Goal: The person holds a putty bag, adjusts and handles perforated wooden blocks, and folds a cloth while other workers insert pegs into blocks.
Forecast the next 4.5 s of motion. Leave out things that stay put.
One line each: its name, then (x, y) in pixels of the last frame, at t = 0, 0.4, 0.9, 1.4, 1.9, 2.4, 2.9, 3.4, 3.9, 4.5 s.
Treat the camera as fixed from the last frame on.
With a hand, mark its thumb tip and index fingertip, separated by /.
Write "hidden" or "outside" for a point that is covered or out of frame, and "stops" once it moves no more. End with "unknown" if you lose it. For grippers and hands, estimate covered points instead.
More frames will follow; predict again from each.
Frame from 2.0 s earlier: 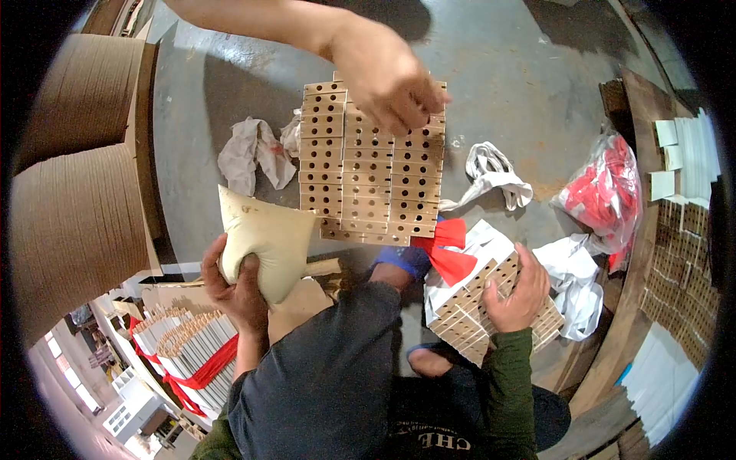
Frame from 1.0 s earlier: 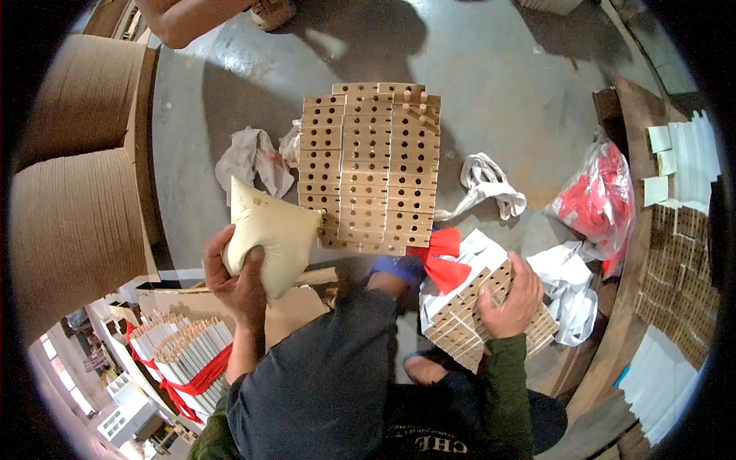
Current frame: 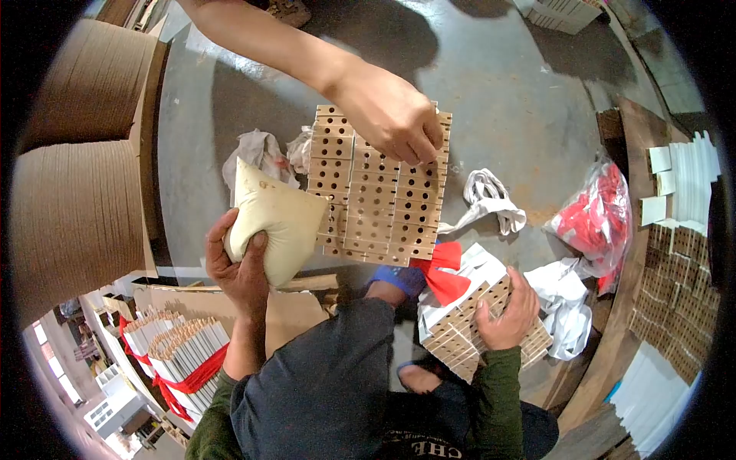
pale yellow putty bag: (275, 221) (275, 208) (282, 200) (286, 190) (288, 180) (286, 170) (284, 161) (288, 150) (290, 140) (294, 128)
left hand: (257, 233)/(235, 213) (260, 221)/(236, 203) (266, 210)/(242, 192) (267, 200)/(245, 181) (270, 190)/(246, 171) (267, 180)/(245, 162) (266, 169)/(242, 153) (268, 155)/(247, 139) (269, 143)/(247, 129) (272, 129)/(254, 115)

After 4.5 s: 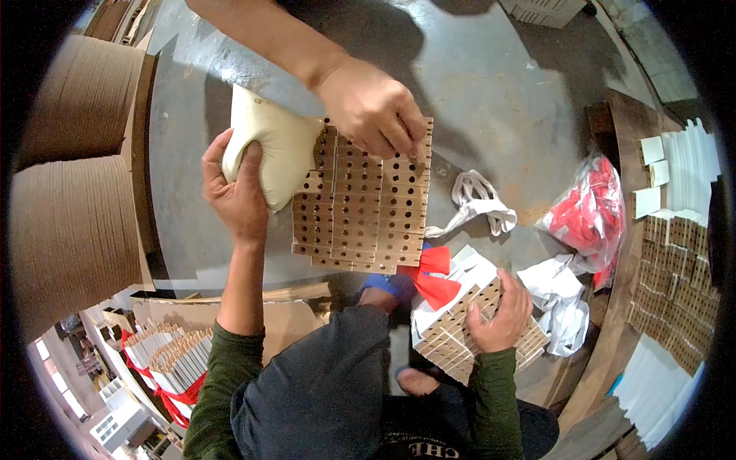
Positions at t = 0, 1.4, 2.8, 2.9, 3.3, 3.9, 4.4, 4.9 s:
pale yellow putty bag: (274, 143) (278, 135) (240, 173) (234, 177) (173, 196) (147, 221) (130, 257) (143, 246)
left hand: (252, 146)/(234, 132) (247, 132)/(241, 125) (258, 181)/(245, 156) (256, 178)/(246, 155) (176, 195)/(206, 146) (166, 216)/(185, 184) (131, 255)/(136, 237) (143, 244)/(145, 204)
right hand: (478, 306)/(505, 271) (364, 64)/outside (341, 148)/(334, 107) (344, 145)/(337, 111) (513, 196)/(511, 161) (561, 299)/(562, 264) (231, 191)/(227, 147) (276, 157)/(284, 144)

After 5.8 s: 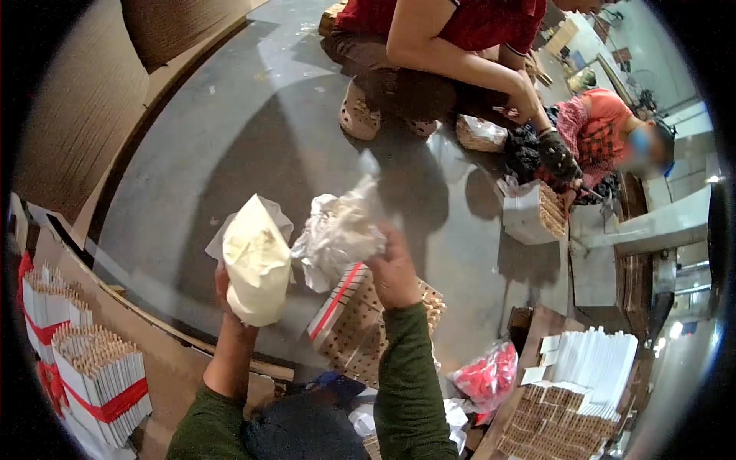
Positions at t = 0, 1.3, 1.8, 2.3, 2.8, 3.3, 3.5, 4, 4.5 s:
pale yellow putty bag: (256, 260) (331, 297) (329, 286) (325, 281) (237, 267) (212, 254) (225, 264) (200, 278) (224, 305)
small crumpled stained rag: (338, 233) (393, 308) (376, 305) (383, 289) (406, 229) (322, 223) (313, 227) (318, 224) (312, 225)
large white cloth with red mark: (224, 239) (224, 239) (224, 239) (224, 239) (224, 239) (224, 239) (224, 239) (224, 239) (280, 249)
left hand: (218, 257)/(251, 232) (331, 317)/(313, 263) (327, 292)/(311, 256) (318, 284)/(304, 251) (209, 261)/(236, 242) (218, 239)/(244, 230) (245, 239)/(270, 237) (246, 287)/(257, 302) (255, 295)/(279, 295)
right hand: (360, 255)/(366, 224) (391, 353)/(389, 281) (394, 301)/(390, 283) (395, 290)/(417, 242) (415, 251)/(441, 216) (292, 232)/(302, 217) (265, 256)/(269, 230) (279, 233)/(284, 222) (277, 269)/(277, 248)

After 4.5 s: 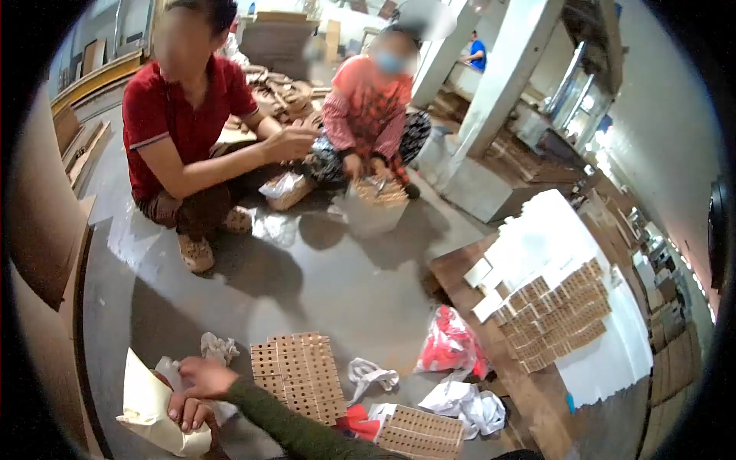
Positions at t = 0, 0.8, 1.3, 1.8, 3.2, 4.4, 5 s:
pale yellow putty bag: (152, 408) outside outside outside outside (484, 421) (548, 379)
large white cloth with red mark: (173, 374) (505, 415) (492, 441) (494, 428) (501, 452) (520, 390) (568, 372)
left hand: (163, 398)/(170, 391) outside outside outside/(440, 438) outside unknown
right hand: (189, 388)/(184, 377) (536, 403)/(523, 391) (507, 423)/(496, 410) (506, 426)/(485, 415) (481, 454)/(482, 442) (535, 376)/(531, 366) (590, 352)/(583, 356)

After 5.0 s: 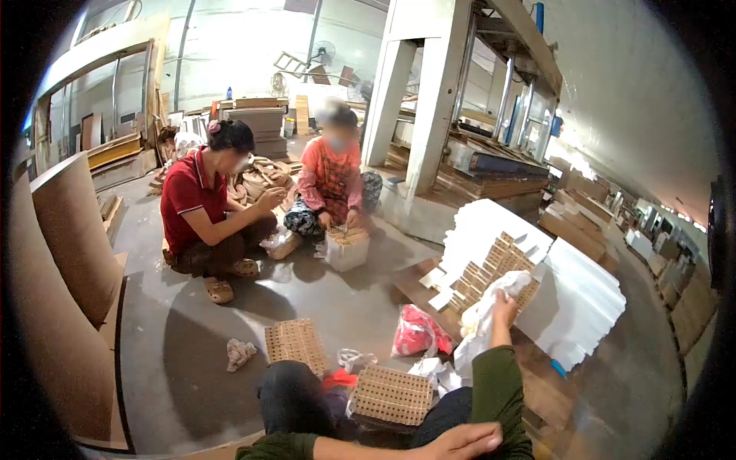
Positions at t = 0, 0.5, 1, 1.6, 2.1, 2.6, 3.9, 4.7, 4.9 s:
pale yellow putty bag: (473, 320) (459, 360) (387, 398) (356, 383) (264, 352) (194, 423) (232, 333) (254, 379) (255, 379)
large white cloth with red mark: (492, 313) (476, 347) (429, 372) (403, 358) (311, 249) (211, 340) (256, 354) stops
left hand: (498, 442)/(480, 449) (406, 415)/(412, 415) (383, 404)/(399, 396) (326, 380)/(368, 366) (230, 364)/(255, 342) (177, 420)/(195, 402) (213, 332)/(233, 319) (251, 373)/(233, 373) (254, 374)/(235, 373)
right hand: (498, 289)/(502, 298) (490, 335)/(487, 340) (422, 379)/(425, 394) (384, 357)/(394, 333) (319, 224)/(312, 221) (195, 319)/(189, 308) (363, 366)/(368, 365) stops

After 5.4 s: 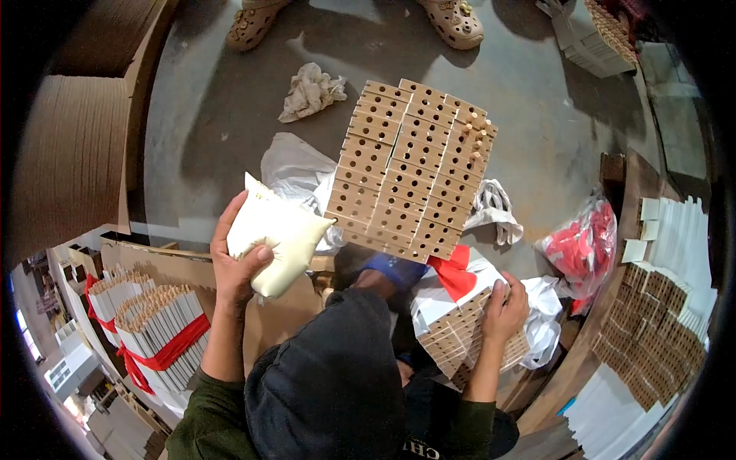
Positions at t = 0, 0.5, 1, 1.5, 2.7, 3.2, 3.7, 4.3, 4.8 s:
pale yellow putty bag: (275, 236) (275, 231) (278, 222) (285, 214) (294, 195) (296, 190) (298, 179) (305, 165) (307, 157)
left hand: (270, 248)/(246, 194) (273, 245)/(239, 192) (277, 234)/(241, 184) (286, 225)/(247, 176) (289, 203)/(253, 154) (291, 195)/(256, 147) (291, 184)/(256, 135) (299, 167)/(264, 122) (306, 160)/(272, 115)

